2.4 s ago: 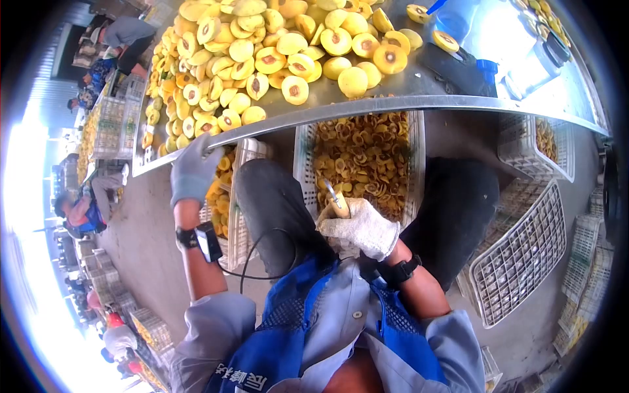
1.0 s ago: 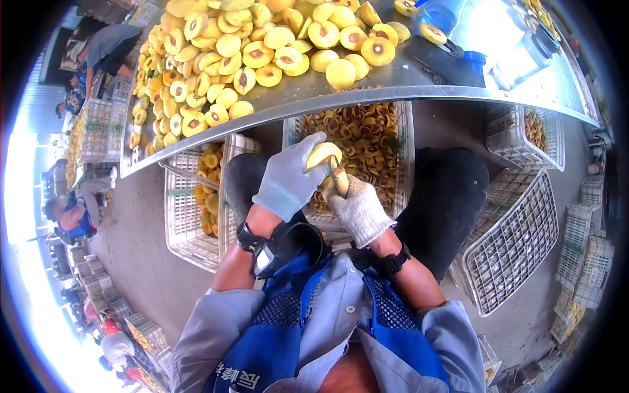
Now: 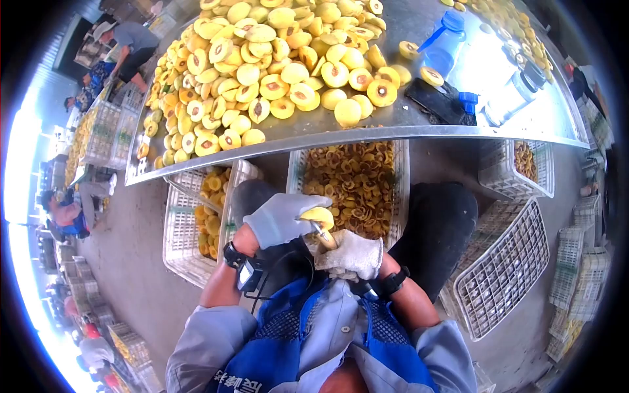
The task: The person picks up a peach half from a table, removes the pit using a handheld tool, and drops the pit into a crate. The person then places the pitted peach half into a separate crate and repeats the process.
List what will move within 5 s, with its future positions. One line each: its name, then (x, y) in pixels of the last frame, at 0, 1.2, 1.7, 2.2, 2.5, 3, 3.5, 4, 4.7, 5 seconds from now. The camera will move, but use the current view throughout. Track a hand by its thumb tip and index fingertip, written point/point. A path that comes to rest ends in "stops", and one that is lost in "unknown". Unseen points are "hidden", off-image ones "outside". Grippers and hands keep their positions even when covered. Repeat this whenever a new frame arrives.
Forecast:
wooden-handled pitting tool: (326, 238) (324, 227) (324, 217) (336, 206) (337, 210) (333, 214) (334, 217) (337, 218) (336, 222) (328, 229)
yellow peach half: (230, 140) (230, 140) (241, 138) (323, 183) (327, 187) (322, 194) (324, 193) (326, 195) (326, 198) (324, 205)
left hand: (316, 226)/(327, 200) (229, 140)/(220, 126) (244, 141)/(233, 129) (319, 190)/(311, 168) (324, 194)/(313, 173) (333, 211)/(322, 175) (337, 206)/(321, 176) (337, 206)/(325, 177) (339, 208)/(328, 181) (338, 213)/(338, 197)
right hand: (316, 264)/(320, 264) (312, 253)/(311, 251) (312, 235)/(314, 236) (326, 218)/(331, 214) (326, 223)/(327, 224) (320, 228)/(321, 227) (324, 226)/(325, 219) (321, 227)/(322, 225) (319, 232)/(318, 227) (317, 247)/(315, 243)

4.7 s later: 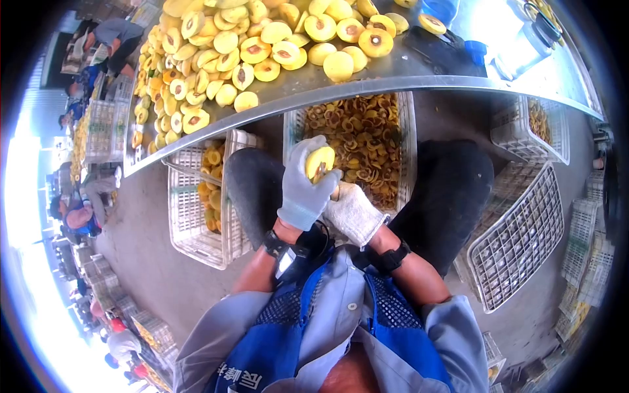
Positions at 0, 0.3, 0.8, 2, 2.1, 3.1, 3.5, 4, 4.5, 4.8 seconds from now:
wooden-handled pitting tool: (333, 189) (326, 198) (316, 204) (320, 189) (320, 189) (324, 185) (312, 198) (321, 186) (329, 179) (332, 175)
yellow peach half: (319, 163) (317, 172) (313, 183) hidden hidden hidden hidden hidden hidden hidden
yellow peach half: (246, 101) (246, 101) (246, 101) (248, 95) (246, 95) (316, 158) (307, 165) hidden hidden hidden
yellow peach half: (285, 53) (285, 53) (285, 53) (285, 53) (285, 53) (285, 53) (285, 53) (285, 53) (289, 55) (281, 79)
left hand: (335, 174)/(320, 144) (334, 179)/(332, 161) (305, 177)/(324, 170) (258, 97)/(241, 98) (249, 94)/(238, 90) (322, 147)/(327, 140) (285, 139)/(318, 142) (230, 123)/(221, 114) (288, 59)/(282, 42) (285, 81)/(277, 74)
right hand: (315, 201)/(314, 196) (314, 218)/(313, 214) (307, 235)/(308, 231) (304, 213)/(308, 214) (306, 211)/(308, 212) (317, 201)/(321, 200) (303, 229)/(306, 227) (303, 210)/(306, 210) (310, 199)/(311, 200) (316, 192)/(317, 191)

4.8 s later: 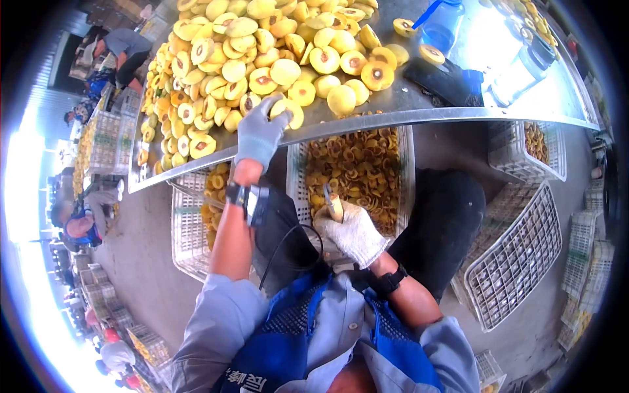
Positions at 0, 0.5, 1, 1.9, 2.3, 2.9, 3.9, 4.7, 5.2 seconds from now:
wooden-handled pitting tool: (334, 206) (347, 198) (338, 203) (342, 200) (337, 209) (332, 215) (328, 223) (324, 215) (336, 201)
yellow peach half: (287, 113) (324, 184) (313, 184) (322, 182) (327, 188) (329, 194) (260, 187) hidden hidden
yellow peach half: (272, 104) (272, 104) (272, 104) (272, 104) (272, 104) (272, 104) (272, 104) (276, 103) (298, 131)
left hand: (291, 115)/(283, 107) (322, 184)/(320, 164) (317, 184)/(310, 165) (323, 188)/(315, 164) (324, 193)/(318, 168) (327, 183)/(333, 179) (247, 167)/(262, 165) (280, 108)/(266, 94) (302, 136)/(293, 118)
right hand: (319, 223)/(319, 221) (322, 215)/(323, 211) (325, 212)/(330, 208) (329, 210)/(338, 208) (327, 225)/(329, 223) (316, 239)/(315, 236) (309, 251)/(311, 249) (310, 235)/(312, 238) (321, 218)/(324, 215)

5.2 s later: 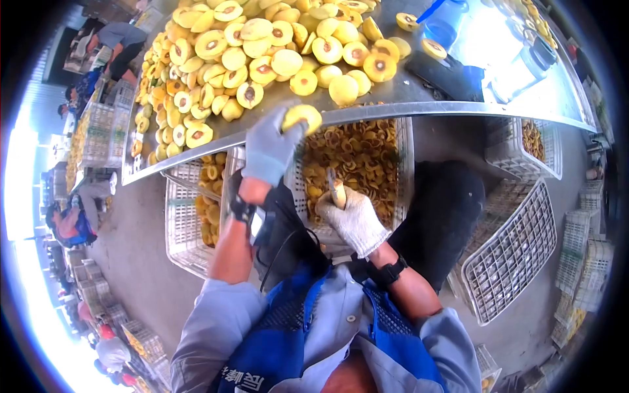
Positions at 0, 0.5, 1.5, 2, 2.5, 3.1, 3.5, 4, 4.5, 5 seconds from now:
wooden-handled pitting tool: (337, 192) (338, 193) (331, 207) (330, 201) (337, 190) (341, 193) (343, 191) (344, 193) (336, 198) (338, 202)
yellow peach half: (302, 119) (326, 172) (205, 169) hidden hidden hidden hidden hidden hidden hidden
yellow peach half: hidden (263, 115) (263, 115) (271, 105) (303, 136) (329, 172) (331, 172) (337, 173) (328, 183) (329, 181)
left hand: (305, 124)/(295, 106) (326, 176)/(323, 152) (201, 163)/(200, 156) (275, 111)/(264, 92) (304, 141)/(294, 115) (326, 178)/(318, 152) (327, 177)/(316, 154) (329, 181)/(320, 155) (331, 199)/(329, 161) (344, 193)/(331, 163)
right hand: (322, 208)/(325, 206) (328, 203)/(332, 203) (314, 233)/(314, 233) (313, 222)/(315, 224) (322, 204)/(326, 202) (328, 199)/(331, 201) (329, 195)/(336, 199) (331, 205)/(335, 202) (327, 213)/(330, 207) (328, 217)/(328, 211)

